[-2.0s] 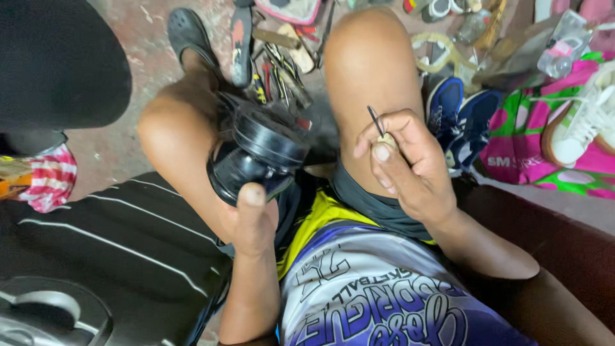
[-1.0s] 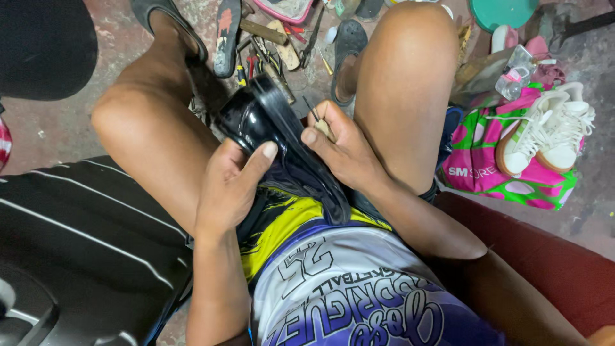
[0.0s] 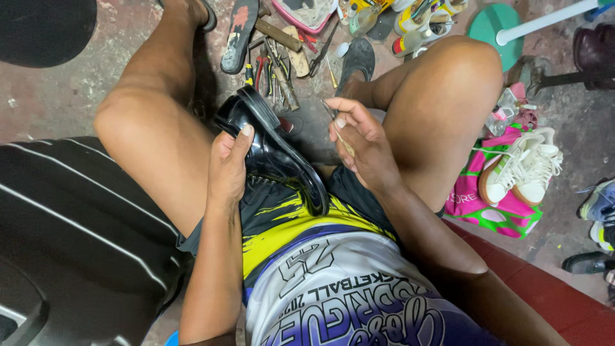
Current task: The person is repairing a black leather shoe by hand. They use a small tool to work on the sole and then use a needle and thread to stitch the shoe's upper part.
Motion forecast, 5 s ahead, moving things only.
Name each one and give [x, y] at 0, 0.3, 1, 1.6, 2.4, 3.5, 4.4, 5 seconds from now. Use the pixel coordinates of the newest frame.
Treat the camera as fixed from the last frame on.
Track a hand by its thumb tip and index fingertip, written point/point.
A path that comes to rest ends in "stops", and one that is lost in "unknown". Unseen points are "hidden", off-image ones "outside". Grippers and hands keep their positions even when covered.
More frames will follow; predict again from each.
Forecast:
black leather shoe: [272, 149] [275, 146] [280, 143] [283, 143] [282, 131] [297, 116] stops
awl with thick wooden handle: [341, 137] [338, 140] [350, 116] hidden hidden [376, 67] [375, 60] [375, 60]
left hand: [249, 129]/[262, 122] [251, 127]/[265, 122] [261, 128]/[272, 124] [258, 125]/[271, 118] [266, 113]/[258, 130] [280, 99]/[281, 109] [276, 105]/[277, 112] [280, 111]/[280, 118]
right hand: [340, 123]/[330, 105] [335, 124]/[323, 99] [346, 117]/[341, 117] [371, 106]/[359, 104] [462, 90]/[455, 80] [386, 55]/[388, 50] [392, 31]/[404, 23] [362, 71]/[371, 61]

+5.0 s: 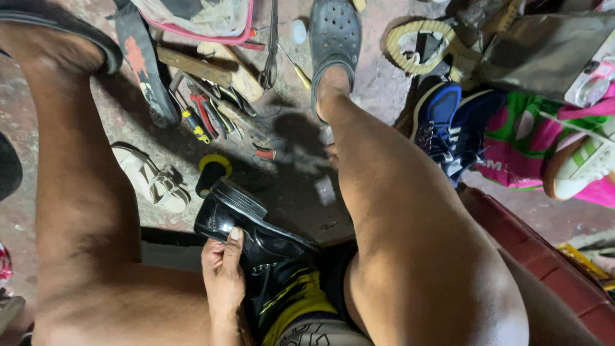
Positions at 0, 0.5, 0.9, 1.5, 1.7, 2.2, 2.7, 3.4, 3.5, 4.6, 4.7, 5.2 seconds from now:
black leather shoe: [255, 231] [245, 232] [238, 239] [227, 268] [224, 303] outside outside outside outside outside stops
slim brass-handled stitching needle: [300, 73] hidden hidden hidden hidden hidden hidden [395, 306] outside outside stops
left hand: [236, 235]/[239, 244] [228, 236]/[235, 249] [225, 245]/[233, 259] [198, 273]/[202, 260] [186, 311]/[186, 286] outside outside outside outside outside outside outside
right hand: [325, 90]/[332, 67] [278, 102]/[270, 77] [275, 90]/[270, 77] [300, 104]/[301, 95] [310, 114]/[313, 106] [338, 153]/[344, 150] [415, 139]/[406, 143] outside outside outside outside outside

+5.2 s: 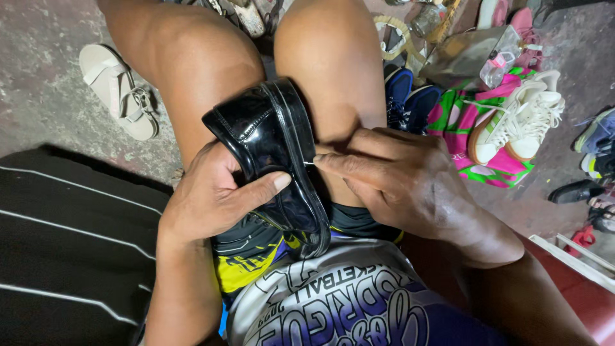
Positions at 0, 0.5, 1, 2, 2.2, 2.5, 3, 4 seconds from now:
black leather shoe: [276, 159] [279, 153] [270, 156] [277, 158] [277, 158] [276, 158] [275, 158] [289, 145]
slim brass-handled stitching needle: [315, 163] [320, 156] [311, 153] [333, 155] [332, 156] [326, 159] [319, 163] [370, 151]
left hand: [284, 180]/[287, 161] [291, 172]/[291, 152] [247, 175]/[260, 158] [257, 176]/[261, 162] [263, 176]/[272, 156] [270, 178]/[284, 159] [269, 183]/[279, 168] [274, 171]/[280, 157]
right hand: [342, 171]/[321, 158] [361, 169]/[328, 150] [347, 167]/[322, 151] [357, 160]/[344, 150] [350, 158]/[346, 152] [345, 163]/[336, 156] [341, 169]/[330, 160] [349, 161]/[347, 152]

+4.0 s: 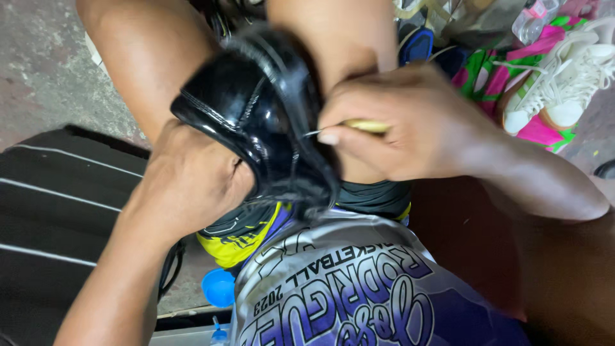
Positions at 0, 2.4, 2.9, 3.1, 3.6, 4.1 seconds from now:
black leather shoe: [267, 120] hidden hidden hidden outside hidden
black stitching thread: hidden [266, 55] [264, 52] [270, 51] [271, 48] [277, 36]
left hand: [254, 148]/[259, 133] [239, 30]/[232, 37] [232, 22]/[227, 26] [242, 16]/[233, 1] outside outside

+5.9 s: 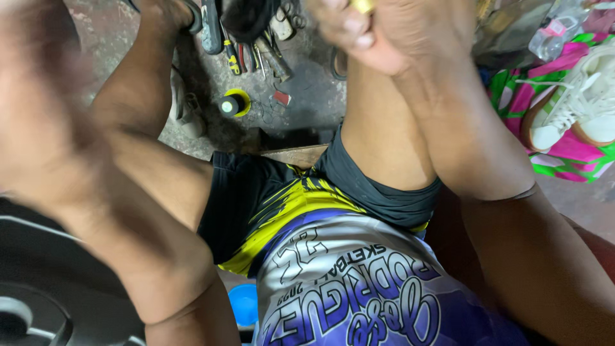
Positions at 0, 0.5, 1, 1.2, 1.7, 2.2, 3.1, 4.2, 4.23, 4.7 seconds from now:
black leather shoe: [250, 16] outside outside outside outside [248, 99] [280, 146] stops
slim brass-handled stitching needle: [362, 5] [331, 1] [316, 11] [318, 11] [307, 21] [312, 71] [318, 145] [317, 137] [317, 137] [362, 111]
black stitching thread: hidden hidden hidden hidden [139, 181] hidden hidden hidden hidden [333, 132]
left hand: [78, 51]/[90, 60] [116, 146]/[88, 142] [286, 77]/[283, 71] [261, 114]/[260, 113] [125, 193]/[149, 186] [184, 165]/[196, 155] [261, 161]/[254, 169] [258, 166]/[255, 170] [258, 166]/[254, 170] [264, 167]/[269, 163]
right hand: outside/[354, 10] [301, 31]/[311, 3] [290, 49]/[297, 21] [292, 48]/[299, 19] [286, 61]/[290, 32] [312, 110]/[314, 108] [331, 154]/[331, 145] [321, 153]/[335, 131] [322, 152]/[335, 129] [341, 145]/[382, 103]

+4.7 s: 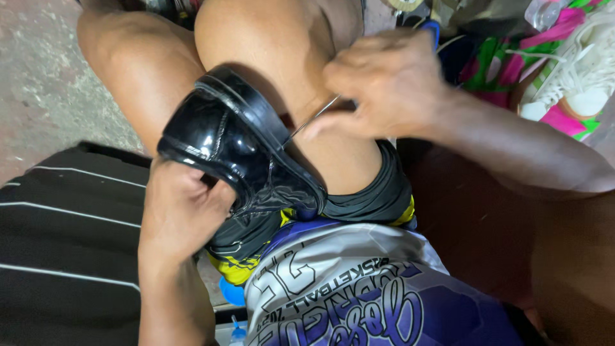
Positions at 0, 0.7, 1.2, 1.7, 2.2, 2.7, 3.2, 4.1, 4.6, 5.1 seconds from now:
black leather shoe: [245, 144] [240, 144] [236, 136] [237, 140] [227, 143] [229, 138] [231, 149] [222, 146] stops
slim brass-handled stitching needle: [336, 99] [402, 76] [411, 78] [452, 51] [482, 32] [505, 17] [432, 89] [265, 140] [260, 141] [259, 144]
black stitching thread: [306, 126] [313, 104] [312, 110] [328, 97] [323, 104] [319, 110] [325, 117] hidden hidden hidden
left hand: [231, 171]/[236, 166] [233, 153]/[236, 150] [218, 165]/[210, 167] [224, 153]/[222, 151] [219, 167]/[224, 148] [253, 161]/[242, 158] [243, 163]/[238, 152] [241, 155]/[228, 138] [244, 156]/[229, 144] [245, 160]/[229, 146]
right hand: [316, 138]/[358, 88] [374, 95]/[375, 61] [383, 73]/[381, 77] outside/[534, 4] [499, 13]/[502, 26] [481, 15]/[486, 15] [418, 81]/[400, 66] [303, 144]/[272, 130] [297, 154]/[268, 134] [298, 147]/[266, 137]

